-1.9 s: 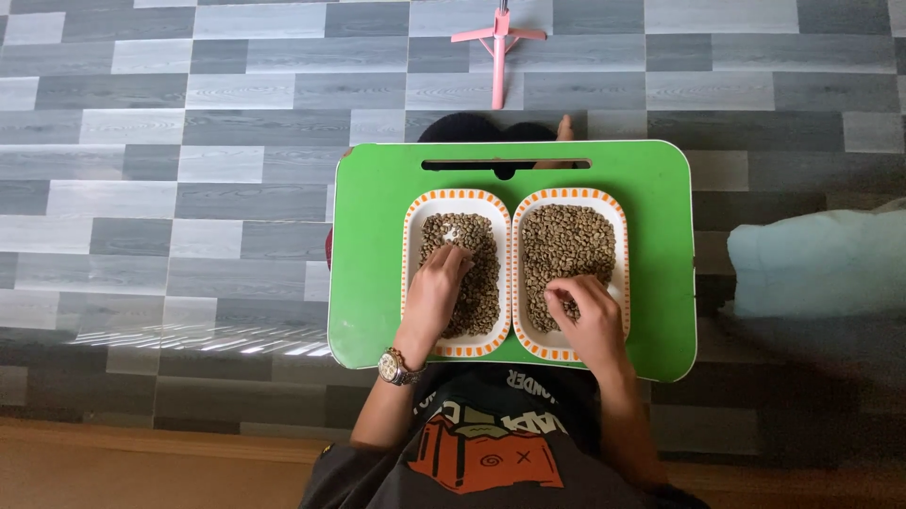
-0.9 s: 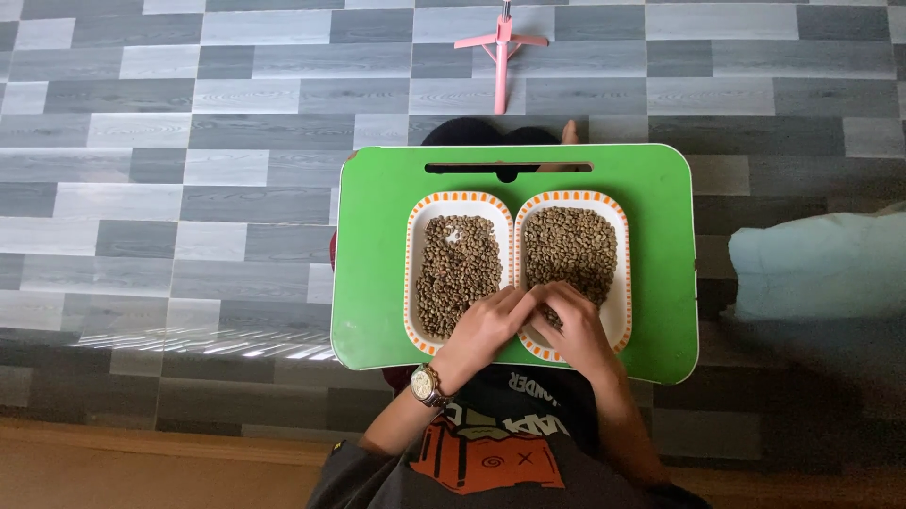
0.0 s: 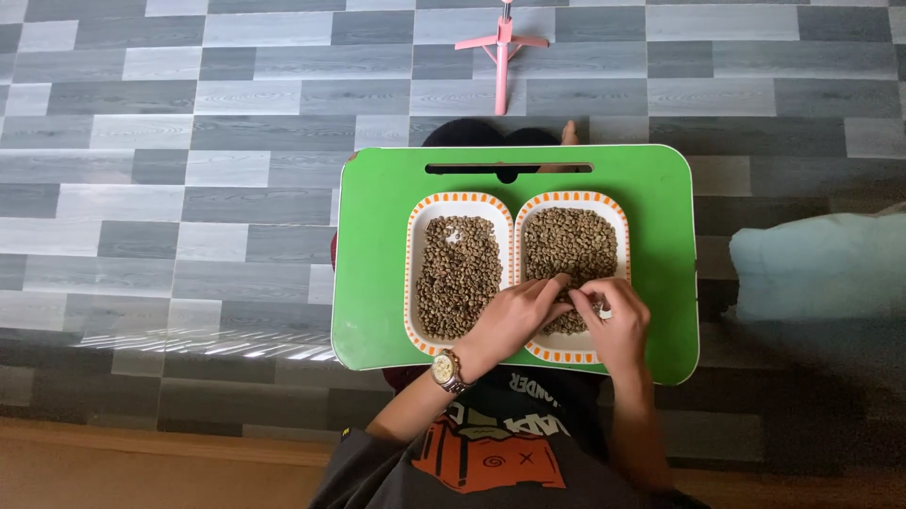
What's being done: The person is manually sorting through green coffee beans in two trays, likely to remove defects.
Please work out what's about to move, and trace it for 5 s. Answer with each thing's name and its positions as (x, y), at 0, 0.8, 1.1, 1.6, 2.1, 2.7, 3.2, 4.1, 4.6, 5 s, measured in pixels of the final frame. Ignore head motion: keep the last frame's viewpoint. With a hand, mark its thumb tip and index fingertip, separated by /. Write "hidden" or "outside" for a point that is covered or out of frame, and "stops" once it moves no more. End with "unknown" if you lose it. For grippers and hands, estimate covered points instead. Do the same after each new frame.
green coffee bean: hidden hidden hidden hidden (477, 269) (478, 275) (489, 284) (544, 297) (561, 291) hidden
left hand: (567, 304)/(563, 280) (487, 260)/(471, 232) (480, 260)/(473, 241) (475, 261)/(474, 260) (477, 271)/(478, 267) (477, 279)/(478, 276) (487, 288)/(489, 285) (531, 302)/(535, 306) (543, 297)/(558, 280) (546, 298)/(557, 288)
right hand: (575, 288)/(584, 293) (556, 288)/(564, 296) (558, 289)/(565, 297) (556, 290)/(563, 299) (555, 292)/(560, 302) (549, 295)/(555, 305) (537, 299)/(542, 303) (551, 297)/(547, 305) (563, 294)/(562, 299) (553, 301)/(556, 300)

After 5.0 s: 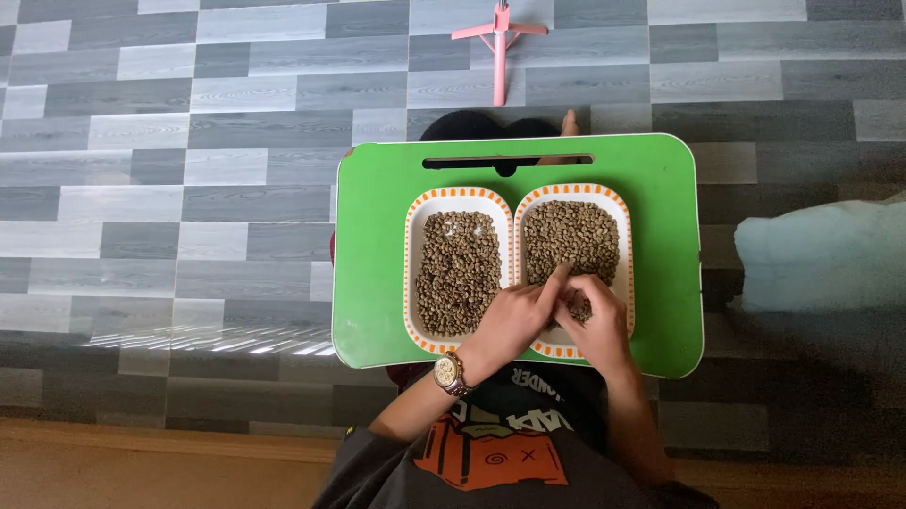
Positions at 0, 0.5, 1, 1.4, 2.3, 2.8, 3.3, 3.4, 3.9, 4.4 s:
left hand: (548, 291)/(559, 281) (492, 270)/(477, 247) (477, 261)/(473, 252) (471, 265)/(474, 265) (472, 273)/(466, 272) (474, 276)/(470, 277) (470, 279)/(471, 278) (468, 280)/(470, 279) (471, 281)/(473, 281) (472, 289)/(482, 276)
right hand: (556, 293)/(559, 293) (562, 283)/(564, 283) (557, 283)/(559, 286) (556, 285)/(556, 287) (736, 417)/(732, 412) unknown

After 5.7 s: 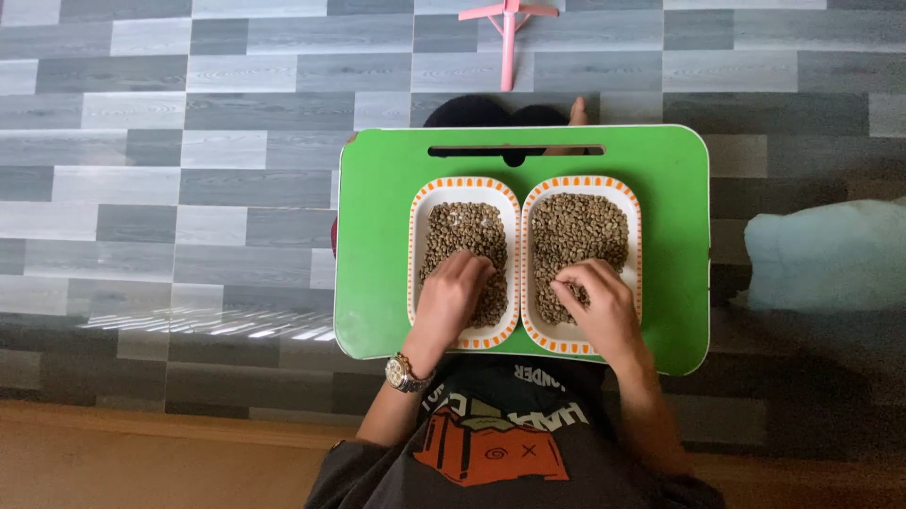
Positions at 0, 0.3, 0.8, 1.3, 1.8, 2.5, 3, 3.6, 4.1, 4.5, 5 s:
green coffee bean: hidden hidden hidden (480, 252) (494, 265) (533, 293) (544, 296) (553, 286) (569, 290) (571, 286) hidden
left hand: (489, 267)/(487, 268) (480, 257)/(483, 233) (483, 258)/(479, 254) (478, 258)/(480, 249) (485, 275)/(497, 268) (529, 300)/(520, 305) (540, 299)/(533, 301) (539, 292)/(554, 284) (555, 292)/(564, 290) (557, 284)/(563, 283) (552, 278)/(558, 269)
right hand: (560, 280)/(560, 277) (565, 279)/(572, 278) (546, 290)/(548, 288) (544, 288)/(546, 288) (538, 289)/(542, 289) (535, 296)/(540, 292) (553, 292)/(552, 291) (554, 286)/(558, 280) (560, 289)/(557, 300) (578, 284)/(575, 290) (582, 282)/(589, 281)

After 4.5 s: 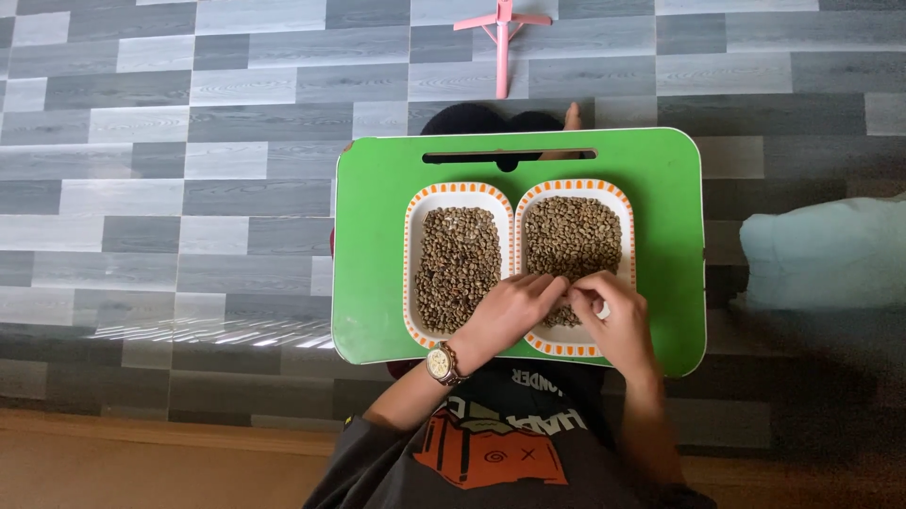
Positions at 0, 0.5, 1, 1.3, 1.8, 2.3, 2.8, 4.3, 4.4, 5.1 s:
green coffee bean: hidden hidden hidden hidden (469, 257) (517, 288) (545, 296) hidden hidden hidden
left hand: (554, 287)/(560, 287) (549, 282)/(555, 273) (474, 267)/(451, 251) (471, 265)/(464, 256) (469, 259)/(469, 256) (517, 293)/(512, 296) (540, 297)/(534, 304) (466, 272)/(459, 265) (468, 270)/(461, 267) (481, 276)/(475, 279)
right hand: (575, 288)/(572, 293) (579, 285)/(586, 284) (571, 284)/(577, 285) (566, 286)/(572, 287) (562, 287)/(567, 289) (546, 292)/(546, 292) (549, 298)/(550, 302) (560, 289)/(563, 290) (560, 289)/(563, 289) (547, 294)/(549, 292)

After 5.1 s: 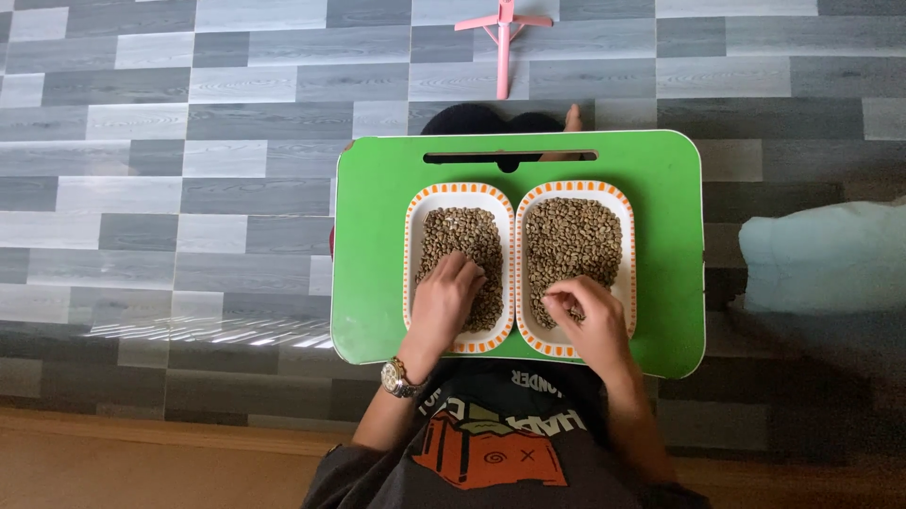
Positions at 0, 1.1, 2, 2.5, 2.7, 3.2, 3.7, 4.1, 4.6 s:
green coffee bean: (481, 276) (528, 298) hidden hidden hidden hidden hidden hidden hidden
green coffee bean: hidden hidden hidden hidden hidden (465, 266) (486, 287) (525, 305) (538, 303)
left hand: (482, 275)/(476, 278) (528, 296)/(518, 306) (489, 263)/(484, 269) (479, 280)/(453, 272) (474, 273)/(456, 270) (465, 268)/(458, 271) (482, 285)/(481, 290) (523, 307)/(516, 314) (531, 300)/(525, 309)
right hand: (548, 293)/(550, 291) (533, 301)/(532, 300) (561, 289)/(566, 288) (554, 290)/(558, 292) (554, 291)/(556, 292) (550, 293)/(552, 296) (533, 299)/(534, 298) (530, 304)/(532, 307) (546, 301)/(547, 302)

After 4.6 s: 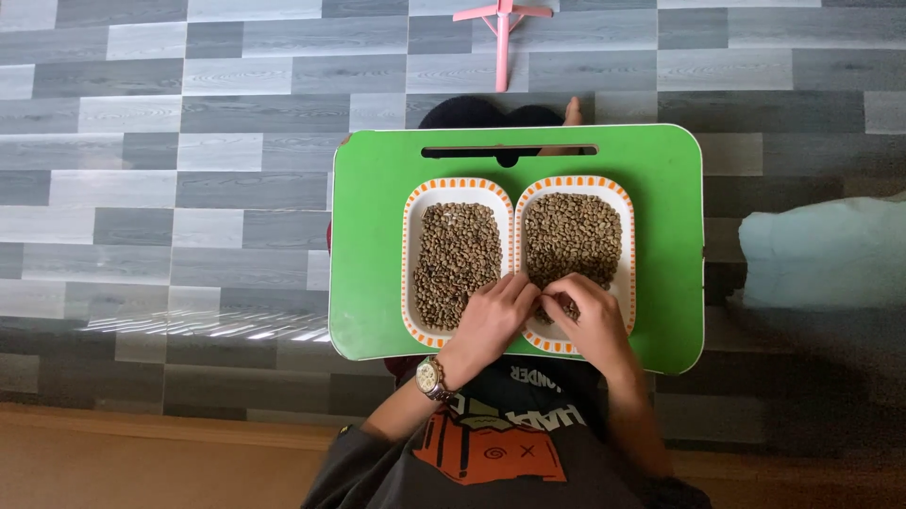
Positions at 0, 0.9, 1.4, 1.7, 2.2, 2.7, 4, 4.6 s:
green coffee bean: hidden hidden (468, 260) (470, 262) (532, 294) (546, 294) hidden hidden
left hand: (533, 292)/(526, 301) (475, 269)/(461, 257) (468, 263)/(465, 264) (468, 264)/(467, 264) (529, 302)/(531, 300) (543, 297)/(536, 300) (558, 309)/(548, 291) (491, 273)/(478, 241)
right hand: (548, 293)/(549, 294) (552, 285)/(555, 286) (552, 288)/(554, 288) (551, 288)/(551, 290) (540, 292)/(540, 297) (555, 291)/(555, 289) (572, 275)/(575, 286) (566, 276)/(570, 283)

